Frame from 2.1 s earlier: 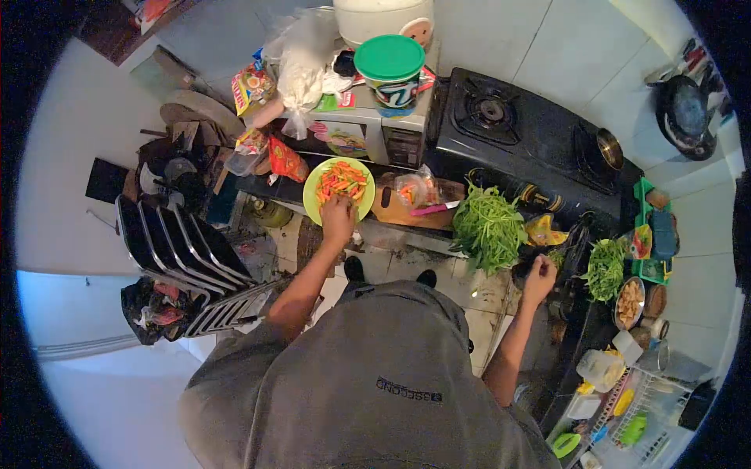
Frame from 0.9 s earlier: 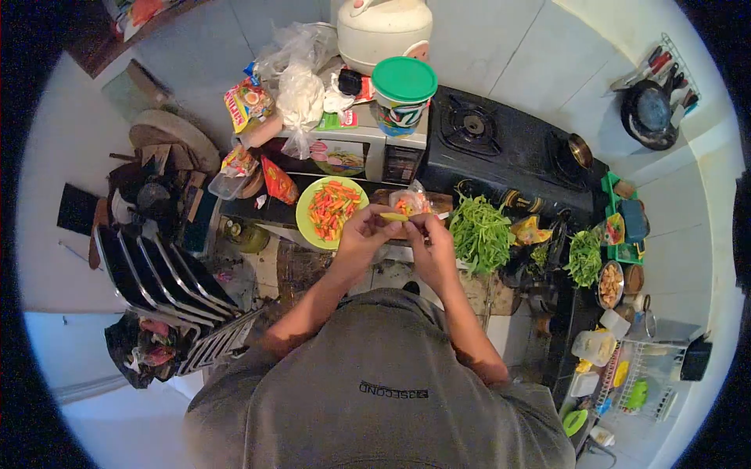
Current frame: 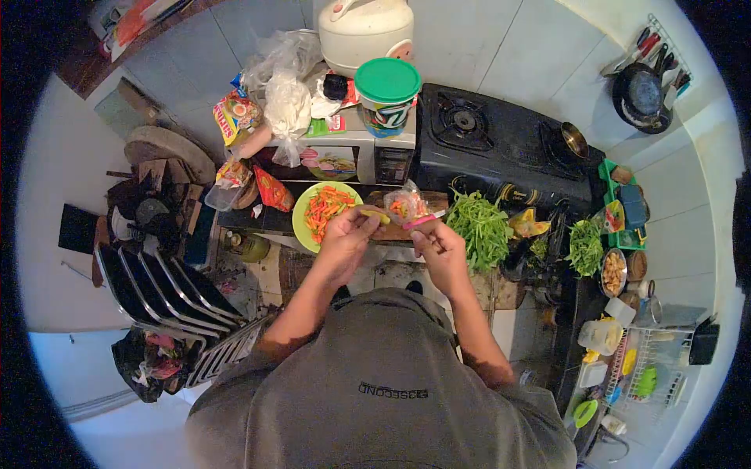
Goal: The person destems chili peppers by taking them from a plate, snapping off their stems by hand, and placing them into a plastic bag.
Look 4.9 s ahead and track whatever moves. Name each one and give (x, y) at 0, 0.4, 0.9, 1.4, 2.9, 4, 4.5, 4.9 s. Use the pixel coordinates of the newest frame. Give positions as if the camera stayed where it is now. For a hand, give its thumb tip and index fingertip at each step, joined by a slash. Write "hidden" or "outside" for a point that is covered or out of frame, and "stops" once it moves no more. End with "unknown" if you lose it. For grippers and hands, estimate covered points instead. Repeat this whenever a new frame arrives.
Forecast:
yellow-green chili pepper: (375, 213) (382, 214) (396, 211) hidden hidden hidden hidden hidden
red chili pepper: hidden hidden hidden hidden hidden hidden (361, 206) (355, 229)
left hand: (377, 219)/(381, 210) (379, 216)/(382, 208) (399, 209)/(399, 204) (398, 213)/(399, 205) (387, 187)/(384, 189) (339, 206)/(338, 198) (345, 211)/(348, 204) (345, 234)/(348, 223)
right hand: (413, 235)/(413, 236) (438, 238)/(435, 242) (498, 252)/(495, 254) (548, 245)/(549, 245) (423, 194)/(427, 200) (415, 249)/(417, 250) (394, 226)/(398, 228) (364, 231)/(367, 246)

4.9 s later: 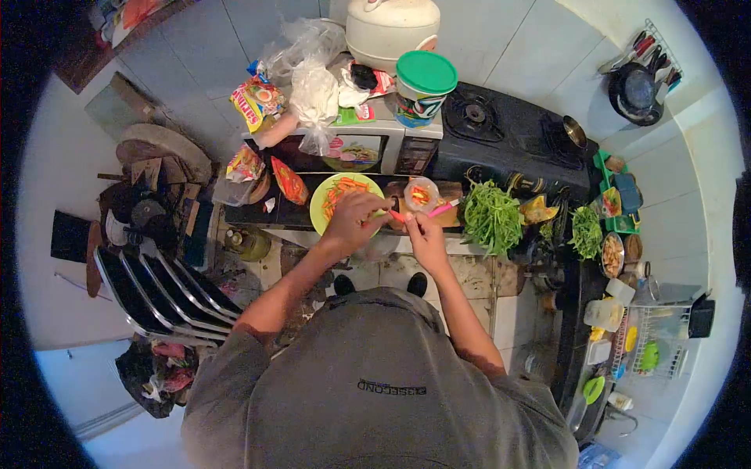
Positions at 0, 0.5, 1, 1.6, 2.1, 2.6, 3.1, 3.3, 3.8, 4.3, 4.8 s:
red chili pepper: (397, 216) (373, 224) (370, 204) (411, 203) (415, 196) hidden hidden hidden hidden hidden hidden
red chili pepper: hidden hidden hidden hidden hidden hidden hidden hidden (445, 202) (479, 217) (506, 225)
left hand: (388, 220)/(392, 209) (373, 226)/(377, 225) (369, 206)/(377, 205) (412, 203)/(414, 200) (420, 198)/(420, 192) (374, 195)/(366, 191) (366, 193)/(362, 189) (374, 187)/(370, 187) (442, 204)/(438, 199) (483, 215)/(481, 210) (511, 228)/(511, 215)
right hand: (404, 217)/(406, 232) (383, 224)/(379, 236) (444, 219)/(433, 233) (516, 226)/(515, 225) (556, 230)/(559, 227) (560, 224)/(560, 224) (540, 221)/(538, 222) (513, 215)/(512, 214) (447, 217)/(449, 206) (481, 220)/(480, 214) (517, 221)/(508, 222)

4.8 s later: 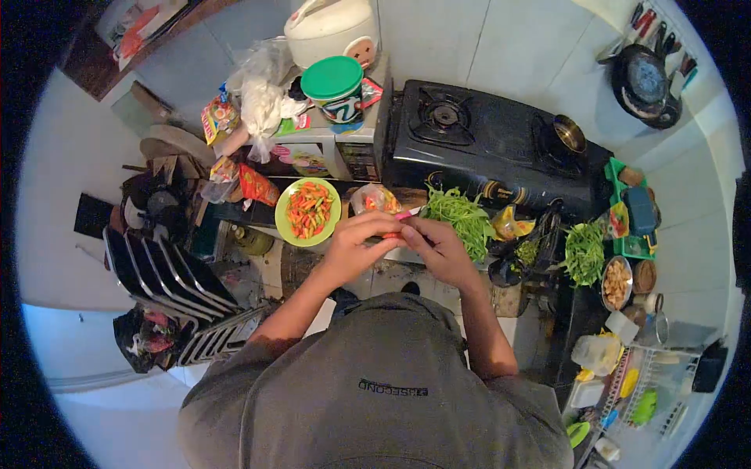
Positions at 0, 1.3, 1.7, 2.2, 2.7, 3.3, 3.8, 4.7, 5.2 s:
red chili pepper: (392, 236) (368, 203) hidden hidden hidden hidden hidden hidden hidden
yellow chili pepper: hidden hidden hidden hidden hidden (373, 212) (391, 230) (349, 225) (365, 208)
left hand: (397, 240)/(398, 225) (369, 201)/(372, 199) (334, 209)/(336, 206) (326, 207)/(325, 199) (323, 190)/(321, 185) (367, 213)/(372, 206) (392, 233)/(395, 225) (358, 222)/(358, 220) (368, 211)/(366, 204)
right hand: (404, 232)/(402, 233) (510, 250)/(505, 249) (535, 253)/(545, 248) (514, 239)/(517, 238) (491, 247)/(491, 246) (381, 223)/(383, 223) (404, 237)/(401, 245) (419, 245)/(410, 252) (430, 238)/(423, 243)

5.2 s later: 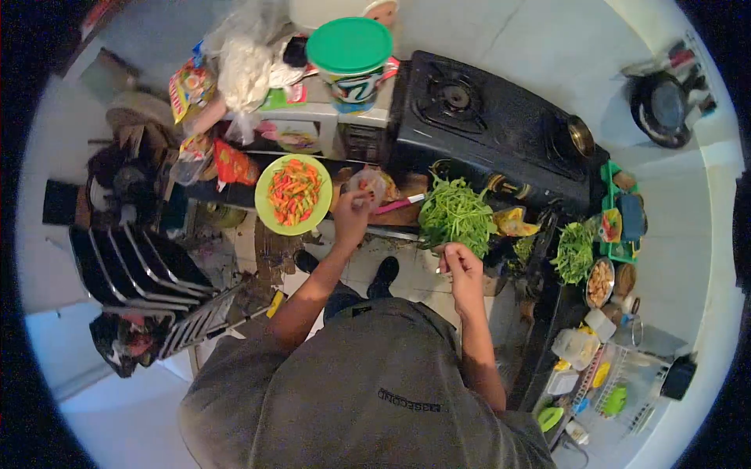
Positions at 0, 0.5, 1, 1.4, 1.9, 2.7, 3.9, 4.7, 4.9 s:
light green chili pepper: hidden hidden hidden hidden hidden (297, 242) (286, 256) (305, 251) (322, 260)
left hand: (368, 202)/(365, 192) (389, 243)/(388, 235) (346, 247)/(342, 240) (299, 220)/(291, 217) (290, 220)/(283, 216) (288, 256)/(293, 245) (284, 265)/(278, 248) (302, 262)/(307, 241) (319, 269)/(324, 250)
right hand: (448, 248)/(438, 251) (534, 259)/(536, 254) (492, 244)/(492, 239) (431, 256)/(432, 250) (398, 245)/(399, 239) (304, 251)/(310, 252) (312, 267)/(302, 263) (365, 275)/(375, 272) (363, 284)/(373, 282)

